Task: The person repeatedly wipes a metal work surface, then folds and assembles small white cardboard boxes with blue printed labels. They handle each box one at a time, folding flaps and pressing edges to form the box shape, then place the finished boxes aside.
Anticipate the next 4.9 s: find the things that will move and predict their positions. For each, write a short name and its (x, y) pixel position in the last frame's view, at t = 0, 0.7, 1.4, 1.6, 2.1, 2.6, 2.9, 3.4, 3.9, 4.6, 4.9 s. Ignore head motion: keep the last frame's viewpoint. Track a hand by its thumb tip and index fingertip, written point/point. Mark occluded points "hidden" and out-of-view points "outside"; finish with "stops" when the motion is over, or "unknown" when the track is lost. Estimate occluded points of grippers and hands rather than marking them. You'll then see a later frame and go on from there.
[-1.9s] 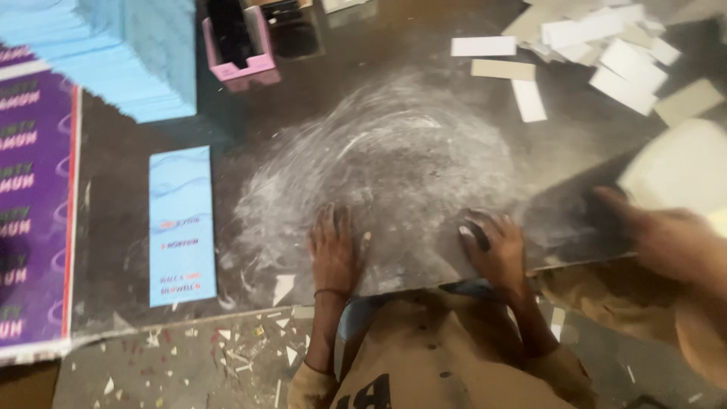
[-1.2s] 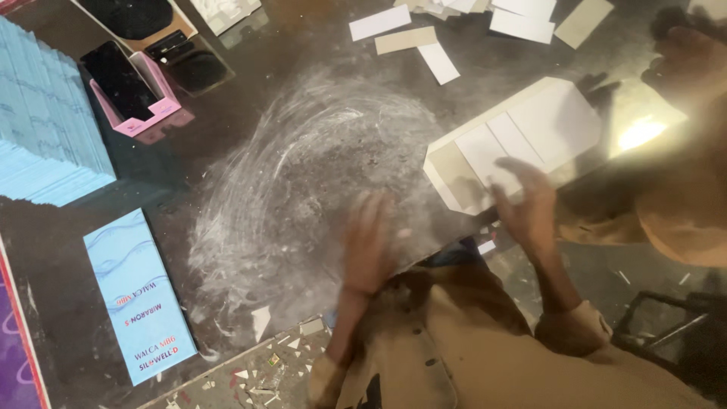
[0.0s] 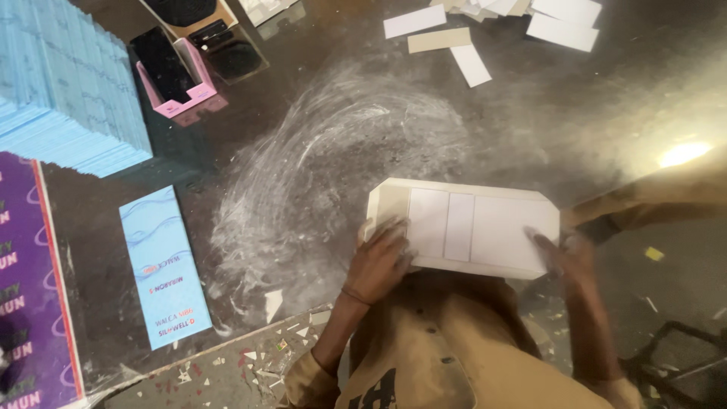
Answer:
white cardboard box cover with blue edges and grey end panel: (463, 228) (394, 214) (389, 206) (392, 207) (392, 212) (392, 210) (389, 210) (393, 208) stops
left hand: (411, 254)/(406, 248) (366, 205)/(361, 180) (374, 205)/(366, 172) (378, 203)/(369, 172) (360, 210)/(353, 185) (352, 209)/(350, 184) (352, 207)/(342, 185) (348, 210)/(342, 188) (341, 226)/(338, 203) (343, 231)/(330, 207) (338, 231)/(334, 207)
right hand: (530, 235)/(537, 235) (457, 185)/(458, 166) (419, 176)/(409, 147) (428, 176)/(421, 148) (417, 184)/(403, 163) (416, 187)/(394, 167) (415, 185)/(395, 167) (422, 181)/(392, 171) (430, 195)/(427, 159) (423, 186)/(428, 155) (355, 227)/(351, 196)

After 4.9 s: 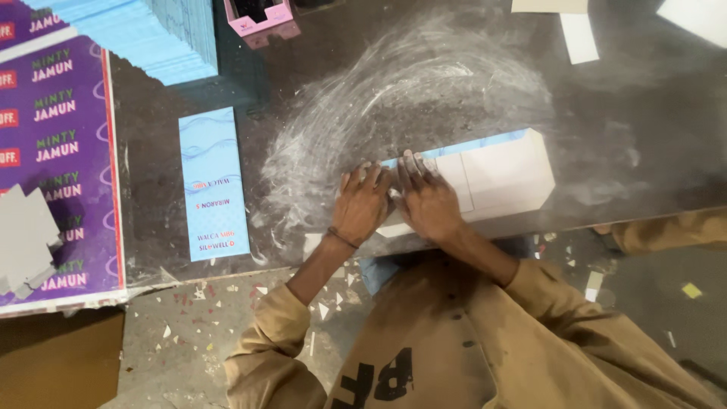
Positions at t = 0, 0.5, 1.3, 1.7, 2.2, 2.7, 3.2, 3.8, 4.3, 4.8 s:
white cardboard box cover with blue edges and grey end panel: (460, 185) (456, 186) (515, 200) (472, 173) (420, 174) (426, 172) (432, 177) (427, 175) (431, 171) (418, 174)
left hand: (386, 198)/(387, 173) (388, 195)/(382, 170) (450, 271)/(448, 248) (460, 277)/(469, 247) (416, 168)/(414, 129) (423, 169)/(410, 137) (415, 172)/(412, 145) (411, 168)/(407, 151) (408, 172)/(409, 147) (361, 190)/(354, 161)
right hand: (403, 199)/(407, 165) (506, 158)/(522, 129) (511, 265)/(503, 256) (534, 199)/(536, 176) (474, 145)/(465, 118) (471, 149)/(469, 119) (470, 153)/(466, 132) (486, 144)/(480, 134) (439, 176)/(447, 147) (466, 161)/(481, 124)

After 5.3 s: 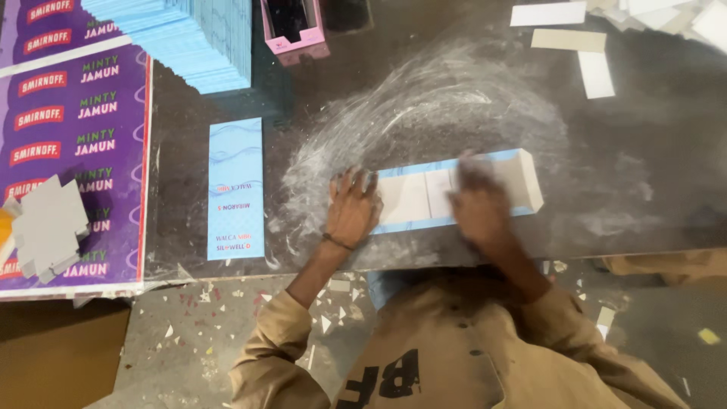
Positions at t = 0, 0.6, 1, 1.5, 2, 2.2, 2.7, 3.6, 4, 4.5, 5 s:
white cardboard box cover with blue edges and grey end panel: (440, 193) (451, 204) (480, 203) (465, 188) (458, 204) (460, 204) (465, 207) (471, 213) stops
left hand: (378, 200)/(373, 171) (409, 213)/(391, 170) (451, 230)/(425, 204) (435, 169)/(431, 163) (436, 134)/(439, 124) (427, 128)/(434, 129) (433, 143)/(433, 123) (432, 151)/(436, 144) (432, 165)/(435, 142) (427, 169)/(433, 146) (428, 176)/(437, 142)
right hand: (446, 190)/(463, 151) (531, 233)/(521, 236) (507, 239)/(497, 231) (482, 225)/(475, 213) (476, 142)/(476, 115) (477, 141)/(474, 119) (476, 144)/(472, 122) (485, 147)/(473, 136) (494, 160)/(485, 135) (455, 180)/(467, 155) (477, 167)/(494, 127)

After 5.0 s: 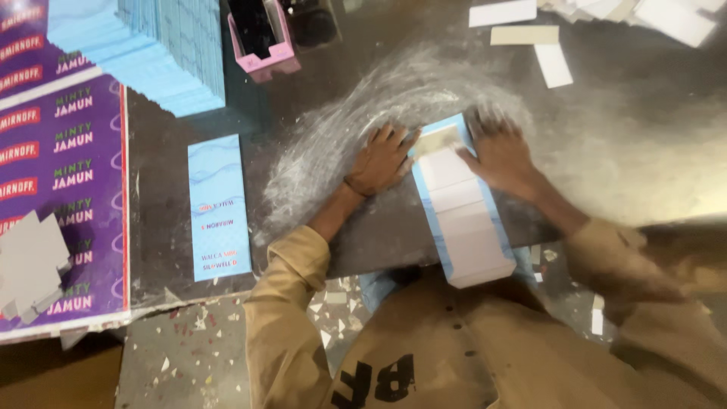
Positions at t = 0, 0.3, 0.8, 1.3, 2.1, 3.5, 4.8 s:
white cardboard box cover with blue edges and grey end panel: (461, 200) (469, 201) (456, 219) (470, 179) (431, 201) (438, 199) (418, 208)
left hand: (412, 163)/(417, 129) (413, 163)/(413, 133) (387, 190)/(379, 163) (432, 273)/(424, 262) (408, 151)/(395, 129) (396, 160)/(400, 141) (419, 276)/(412, 227)
right hand: (459, 150)/(472, 108) (551, 242)/(538, 246) (552, 282)/(531, 269) (520, 125)/(523, 104) (441, 142)/(438, 116) (425, 154)/(435, 116) (452, 244)/(448, 221)

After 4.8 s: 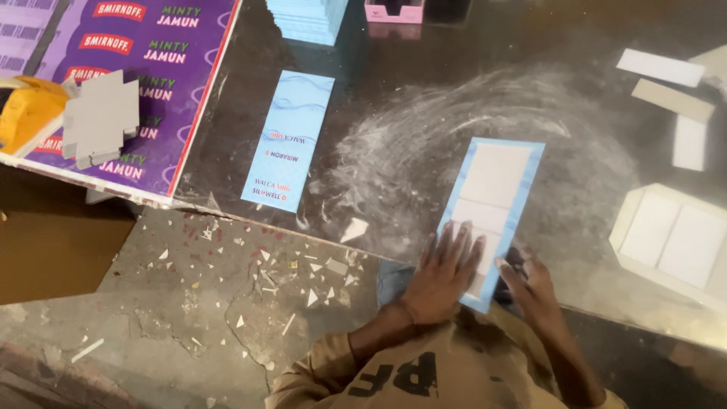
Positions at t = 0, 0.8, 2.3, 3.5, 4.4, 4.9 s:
white cardboard box cover with blue edges and grey end panel: (487, 219) (278, 134) (299, 134) stops
white cardboard box cover with grey middle strip: (687, 248) (687, 248) (592, 254) (515, 237) (511, 218) (520, 223)
left hand: (458, 283)/(476, 235) (305, 206)/(280, 161) (531, 260)/(555, 247) (489, 261)/(512, 194) (468, 204)/(500, 155) (448, 196)/(464, 157)
right hand: (505, 267)/(506, 244) (500, 287)/(484, 282) (717, 341)/outside (542, 239)/(553, 201) (572, 221)/(579, 192) (583, 229)/(595, 197)

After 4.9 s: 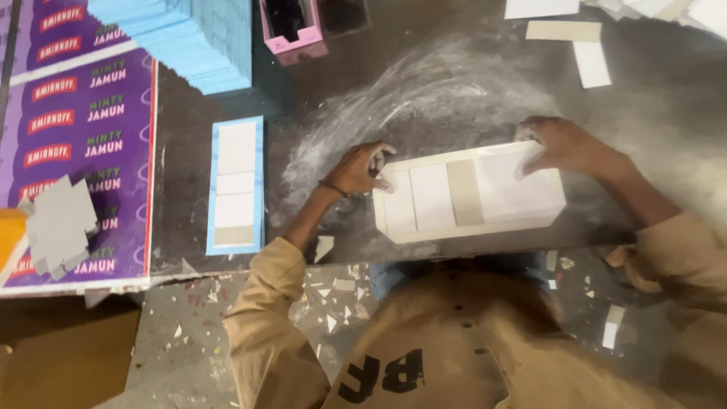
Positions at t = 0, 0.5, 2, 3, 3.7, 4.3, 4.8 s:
white cardboard box cover with grey middle strip: (468, 192) (459, 209) (453, 189) (454, 189) (459, 188) (462, 195) (451, 198)
left hand: (391, 195)/(393, 153) (415, 207)/(423, 137) (402, 192)/(398, 146) (400, 188)/(407, 164) (399, 195)/(395, 174) (390, 201)/(389, 158) (398, 208)/(395, 158)
right hand: (520, 179)/(522, 145) (475, 192)/(474, 159) (473, 176)/(471, 141) (491, 173)/(479, 154) (441, 189)/(454, 153) (398, 212)/(404, 173) (521, 225)/(519, 211)

